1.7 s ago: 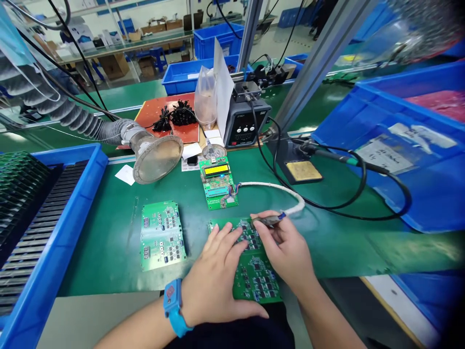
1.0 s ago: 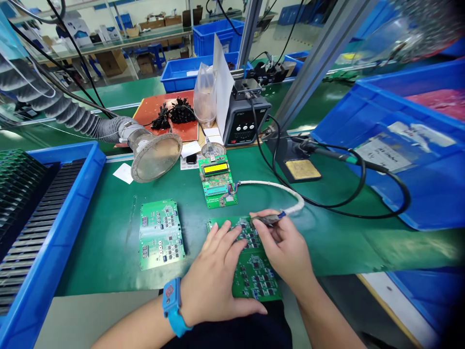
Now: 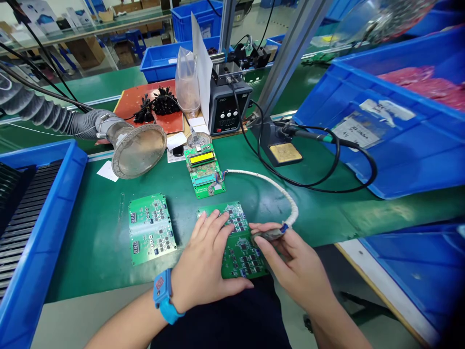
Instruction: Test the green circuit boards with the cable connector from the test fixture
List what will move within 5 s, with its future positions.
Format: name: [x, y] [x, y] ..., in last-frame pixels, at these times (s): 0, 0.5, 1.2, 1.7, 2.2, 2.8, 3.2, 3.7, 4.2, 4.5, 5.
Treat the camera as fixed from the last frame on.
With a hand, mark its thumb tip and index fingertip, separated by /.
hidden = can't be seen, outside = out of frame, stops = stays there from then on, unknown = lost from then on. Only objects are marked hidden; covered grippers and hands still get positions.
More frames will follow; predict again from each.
test connector on white cable: [272, 234] [268, 235] [265, 238] [263, 240] [263, 236] [264, 236] [268, 233] [255, 198] [248, 198] stops
green circuit board: [232, 242] [232, 242] [232, 242] [232, 242] [232, 242] [232, 242] [232, 242] [153, 225] stops
left hand: [247, 287]/[237, 227] [246, 286]/[236, 227] [258, 279]/[255, 223] unknown
right hand: [258, 237]/[255, 229] [257, 238]/[255, 235] [257, 242]/[251, 237] [254, 244]/[253, 241] [252, 238]/[248, 232] [252, 239]/[250, 232] [256, 237]/[253, 230] [241, 200]/[241, 193] [237, 201]/[238, 195] stops

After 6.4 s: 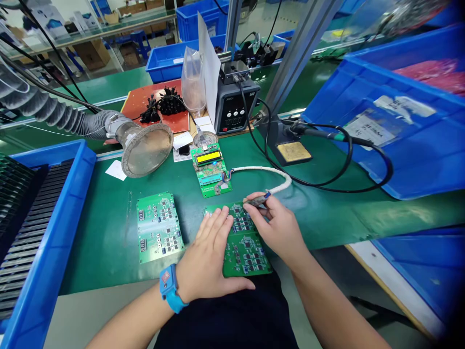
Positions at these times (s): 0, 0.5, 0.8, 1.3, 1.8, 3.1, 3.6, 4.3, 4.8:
test connector on white cable: [258, 201] [258, 201] [280, 231] [275, 234] [273, 237] [272, 237] [272, 237] [277, 233] [262, 201]
green circuit board: [236, 240] [236, 240] [236, 240] [236, 240] [236, 240] [236, 240] [236, 240] [236, 240] [162, 225]
left hand: [253, 291]/[236, 218] [248, 286]/[238, 219] [247, 280]/[237, 219] [245, 279]/[237, 220] [245, 258]/[236, 220] [259, 248]/[251, 207] [271, 259]/[250, 209] [247, 289]/[231, 207] [168, 262]/[162, 197]
right hand: [246, 204]/[246, 199] [248, 204]/[248, 199] [265, 232]/[264, 226] [262, 238]/[261, 232] [260, 237]/[258, 232] [259, 239]/[258, 234] [259, 238]/[257, 232] [264, 234]/[262, 229] [249, 203]/[249, 198]

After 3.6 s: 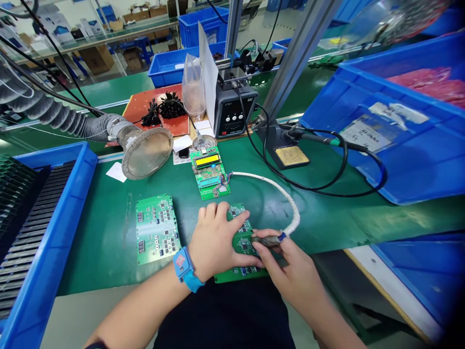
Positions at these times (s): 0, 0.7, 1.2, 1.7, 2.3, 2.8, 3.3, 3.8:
test connector on white cable: [270, 240] [275, 237] [260, 205] [254, 205] stops
green circuit board: [234, 243] [234, 243] [162, 227] [157, 228] stops
left hand: [269, 263]/[249, 212] [245, 293]/[231, 210] [167, 264]/[162, 199] [246, 274]/[243, 242] [243, 276]/[245, 254] [243, 275]/[243, 268] [242, 277]/[233, 260] [241, 276]/[235, 257]
right hand: [257, 242]/[255, 236] [262, 238]/[260, 232] [248, 206]/[248, 202] [244, 207]/[244, 203] stops

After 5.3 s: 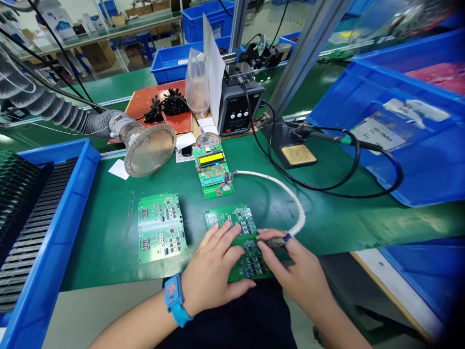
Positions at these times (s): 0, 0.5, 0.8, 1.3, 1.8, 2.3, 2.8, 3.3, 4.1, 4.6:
test connector on white cable: [275, 241] [275, 242] [275, 241] [275, 241] [275, 242] [274, 242] [264, 207] [255, 204] stops
green circuit board: [238, 244] [238, 244] [238, 244] [238, 244] [238, 244] [238, 244] [166, 229] [160, 232] stops
left hand: [253, 285]/[245, 254] [250, 297]/[243, 226] [259, 304]/[240, 219] [258, 302]/[240, 218] unknown
right hand: [263, 242]/[260, 238] [262, 243]/[260, 237] [262, 243]/[260, 238] [262, 242]/[260, 238] [263, 243]/[261, 239] [262, 244]/[260, 239] [252, 209]/[250, 204] [246, 207]/[245, 203] stops

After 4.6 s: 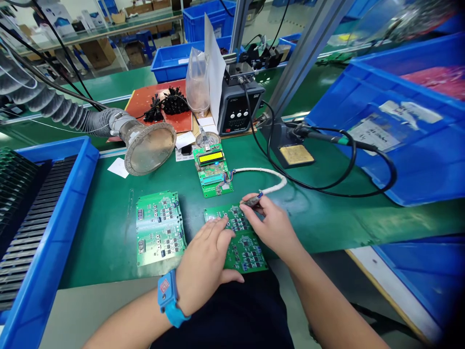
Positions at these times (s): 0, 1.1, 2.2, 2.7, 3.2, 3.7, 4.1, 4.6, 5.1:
test connector on white cable: [252, 201] [253, 202] [274, 237] [271, 237] [272, 237] [272, 238] [273, 238] [274, 238] [285, 233]
left hand: [240, 283]/[234, 237] [243, 276]/[247, 262] [243, 277]/[247, 263] [243, 279]/[240, 256] [249, 297]/[228, 215] [246, 295]/[228, 214] [248, 295]/[228, 213] [250, 297]/[229, 213] [244, 299]/[228, 212]
right hand: [243, 204]/[242, 202] [243, 205]/[243, 202] [260, 237]/[258, 233] [258, 238]/[256, 234] [260, 240]/[258, 235] [261, 240]/[257, 235] [260, 239]/[257, 234] [260, 239]/[258, 235] [268, 233]/[267, 227]

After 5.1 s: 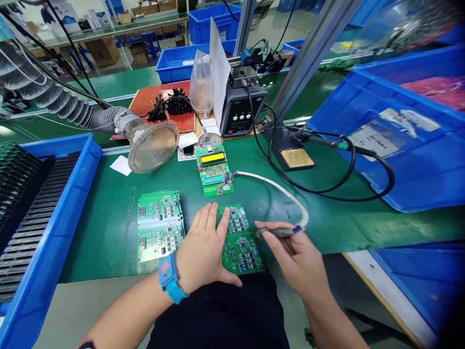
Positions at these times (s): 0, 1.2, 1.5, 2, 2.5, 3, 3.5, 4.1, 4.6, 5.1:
test connector on white cable: [280, 232] [248, 201] [248, 200] [249, 201] [248, 201] [248, 201] [249, 202] [264, 233] stops
left hand: [239, 293]/[227, 211] [239, 270]/[246, 253] [239, 270]/[244, 256] [238, 270]/[243, 261] [234, 270]/[231, 263] [235, 272]/[231, 259] [236, 270]/[238, 247] [236, 271]/[239, 247] [235, 270]/[238, 246] [239, 268]/[239, 244]
right hand: [264, 231]/[263, 226] [240, 204]/[240, 203] [240, 204]/[240, 202] [240, 205]/[240, 202] [240, 204]/[239, 202] [239, 204]/[238, 203] [242, 206]/[241, 203] [253, 235]/[250, 229] stops

